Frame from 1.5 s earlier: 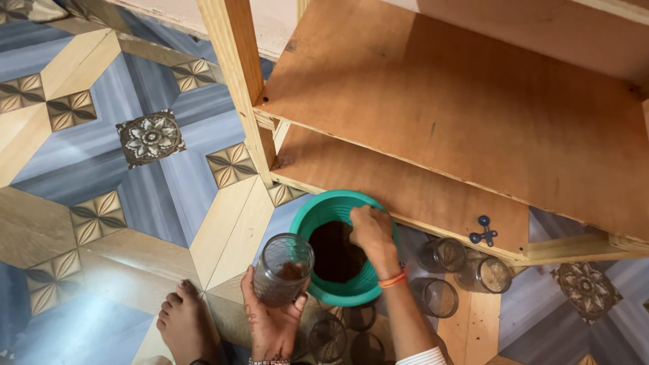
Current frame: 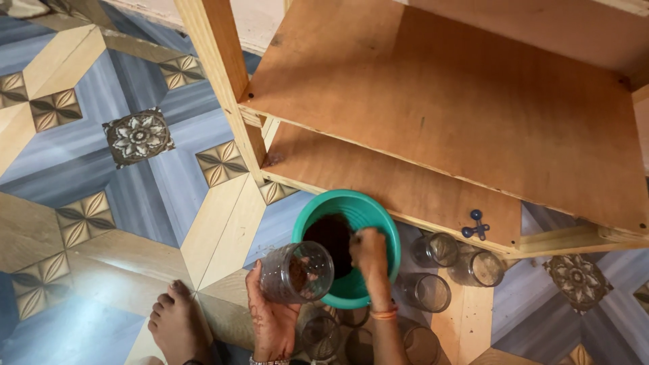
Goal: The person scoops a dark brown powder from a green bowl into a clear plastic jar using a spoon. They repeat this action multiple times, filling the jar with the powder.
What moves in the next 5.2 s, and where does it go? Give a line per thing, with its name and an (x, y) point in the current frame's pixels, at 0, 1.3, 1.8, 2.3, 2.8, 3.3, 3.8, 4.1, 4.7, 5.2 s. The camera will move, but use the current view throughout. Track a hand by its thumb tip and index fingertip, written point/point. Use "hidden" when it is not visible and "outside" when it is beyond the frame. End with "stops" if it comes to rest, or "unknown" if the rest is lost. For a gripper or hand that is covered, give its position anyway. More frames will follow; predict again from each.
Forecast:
clear textured plastic jar: (296, 273) (295, 284) (299, 283) (298, 283) (301, 287) (295, 286) (295, 291) (294, 292) (303, 300) (295, 288)
small dark spoon: hidden hidden hidden hidden hidden hidden (362, 250) (357, 254) (348, 262) (343, 259)
green plastic bowl: (346, 248) (357, 262) (358, 255) (362, 260) (364, 264) (359, 259) (360, 259) (361, 261) (363, 268) (361, 261)
left hand: (254, 265)/(279, 254) (257, 269)/(277, 260) (260, 267)/(284, 258) (259, 268)/(286, 259) (264, 267)/(298, 259) (266, 267)/(308, 263) (268, 267)/(315, 267) (266, 266)/(314, 267) (278, 266)/(321, 275) (264, 265)/(309, 266)
right hand: (347, 240)/(344, 245) (352, 248)/(349, 246) (353, 256)/(347, 246) (348, 259)/(341, 252) (347, 256)/(342, 253) (343, 254)/(339, 250) (353, 258)/(354, 259) (341, 260)/(335, 264) (345, 262)/(346, 261) (343, 246)/(336, 255)

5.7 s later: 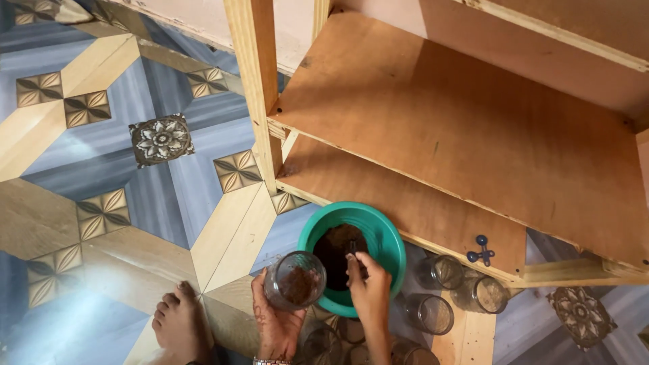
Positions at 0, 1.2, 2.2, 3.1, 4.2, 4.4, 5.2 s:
small dark spoon: (353, 252) (338, 279) (333, 269) (346, 259) (343, 273) (350, 270) (333, 293)
left hand: (261, 271)/(280, 264) (268, 269)/(294, 262) (263, 269)/(281, 261) (264, 268)/(282, 261) (256, 271)/(268, 261) (252, 273)/(263, 262) (248, 276)/(254, 264)
right hand: (351, 257)/(350, 255) (344, 279)/(347, 271) (340, 275)/(333, 281) (350, 261)/(352, 255) (352, 280)/(346, 278) (353, 273)/(353, 266) (345, 294)/(341, 293)

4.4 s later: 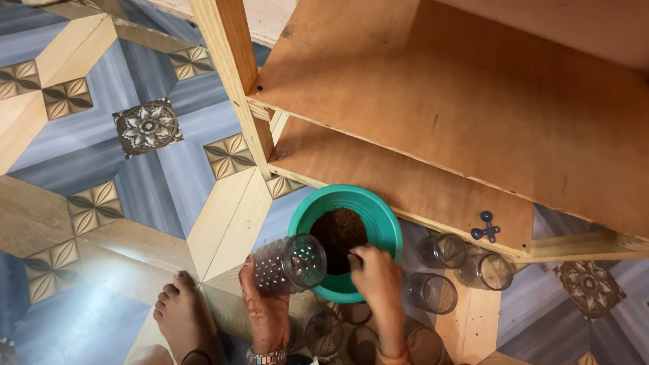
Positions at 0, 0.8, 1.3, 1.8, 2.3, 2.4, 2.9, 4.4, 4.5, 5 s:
small dark spoon: (349, 255) (332, 281) (341, 239) (338, 257) (334, 285) (338, 291) (352, 266) (334, 287) (335, 289) (354, 269)
right hand: (352, 259)/(351, 252) (344, 281)/(340, 280) (356, 252)/(351, 245) (342, 253)/(339, 247) (345, 285)/(342, 285) (350, 289)/(347, 288) (366, 271)/(364, 267) (342, 289)/(340, 283) (345, 288)/(342, 285) (369, 272)/(365, 270)

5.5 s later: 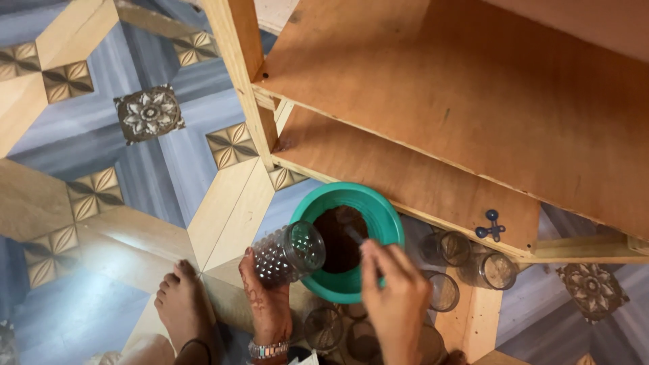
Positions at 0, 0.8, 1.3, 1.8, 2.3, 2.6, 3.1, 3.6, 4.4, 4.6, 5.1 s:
clear textured plastic jar: (288, 253) (277, 263) (279, 259) (282, 255) (280, 258) (280, 254) (285, 255) (286, 253) (267, 270) (283, 274) (283, 265)
small dark spoon: (354, 234) (332, 269) (330, 273) (355, 252) (356, 225) (339, 245) (337, 270) (350, 250) (354, 234) (343, 247) (338, 270)
left hand: (246, 259)/(256, 244) (240, 258)/(262, 243) (237, 262)/(249, 245) (240, 259)/(251, 245) (239, 262)/(248, 247) (237, 260)/(247, 246) (242, 258)/(250, 245) (243, 258)/(251, 244) (253, 251)/(296, 233) (254, 251)/(290, 235) (245, 257)/(268, 242)
right hand: (365, 252)/(366, 241) (336, 265)/(334, 260) (346, 272)/(345, 273) (375, 263)/(371, 256) (365, 241)/(366, 230) (338, 241)/(340, 235) (333, 269)/(332, 266) (367, 255)/(362, 249) (361, 240)/(361, 231) (341, 243)/(340, 238) (334, 272)/(332, 266)

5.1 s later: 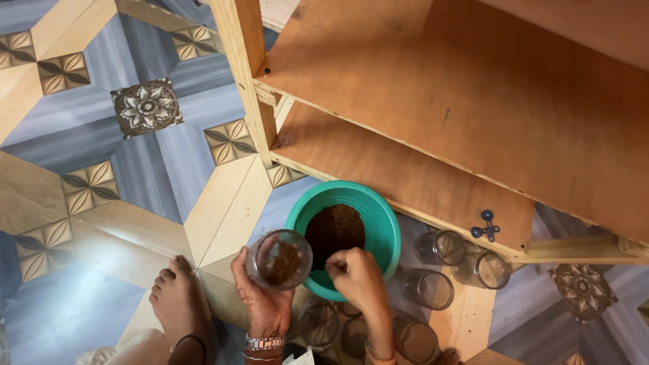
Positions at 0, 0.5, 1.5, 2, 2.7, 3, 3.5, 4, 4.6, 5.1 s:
clear textured plastic jar: (279, 261) (278, 256) (264, 268) (282, 257) (283, 254) stops
small dark spoon: (334, 267) (344, 243) (339, 248) (326, 266) (335, 267) (373, 247) (352, 231) (326, 258) (331, 270) (362, 239)
left hand: (240, 253)/(264, 237) (236, 254)/(253, 240) (243, 253)/(284, 237) (241, 254)/(265, 239) (239, 254)/(260, 237) (245, 252)/(261, 237) (244, 251)/(266, 234) (242, 252)/(264, 238) (242, 255)/(257, 240) (243, 254)/(255, 241)
right hand: (329, 268)/(327, 262) (359, 251)/(355, 245) (339, 243)/(339, 236) (331, 266)/(327, 259) (351, 266)/(345, 263) (388, 263)/(389, 250) (361, 250)/(361, 240) (329, 256)/(328, 253) (344, 263)/(341, 263) (374, 251)/(372, 244)

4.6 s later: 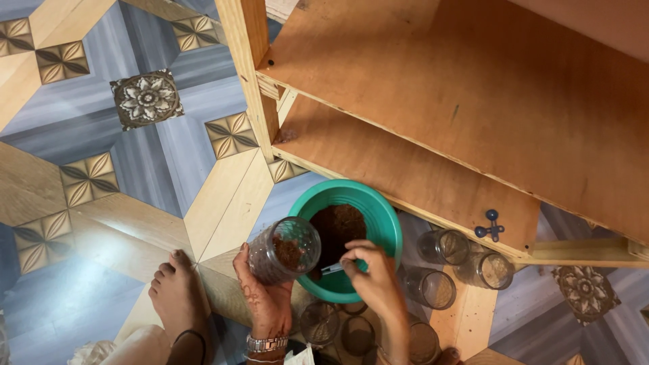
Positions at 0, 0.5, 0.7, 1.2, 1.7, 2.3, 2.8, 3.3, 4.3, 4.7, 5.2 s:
clear textured plastic jar: (284, 250) (286, 250) (285, 249) (285, 248) (286, 249) (286, 249) (267, 253) (281, 260) (289, 256) (298, 263) (290, 271)
small dark spoon: (331, 269) (364, 239) (302, 259) (335, 253) (337, 264) (358, 240) (368, 230) (328, 249) (357, 267) (318, 264) (341, 236)
left hand: (241, 252)/(256, 236) (242, 251)/(255, 238) (242, 253)/(253, 238) (241, 248)/(256, 236) (242, 250)/(256, 236) (242, 248)/(258, 236) (240, 249)/(277, 234) (247, 252)/(265, 241) (245, 250)/(266, 237) (257, 255)/(270, 238) (250, 256)/(274, 240)
right hand: (344, 262)/(342, 262) (376, 252)/(373, 244) (321, 267)/(311, 261) (343, 248)/(339, 242) (338, 261)/(333, 259) (376, 241)/(374, 234) (373, 245)/(374, 234) (336, 250)/(334, 244) (373, 265)/(369, 262) (357, 279)/(348, 260) (353, 241)/(354, 232)

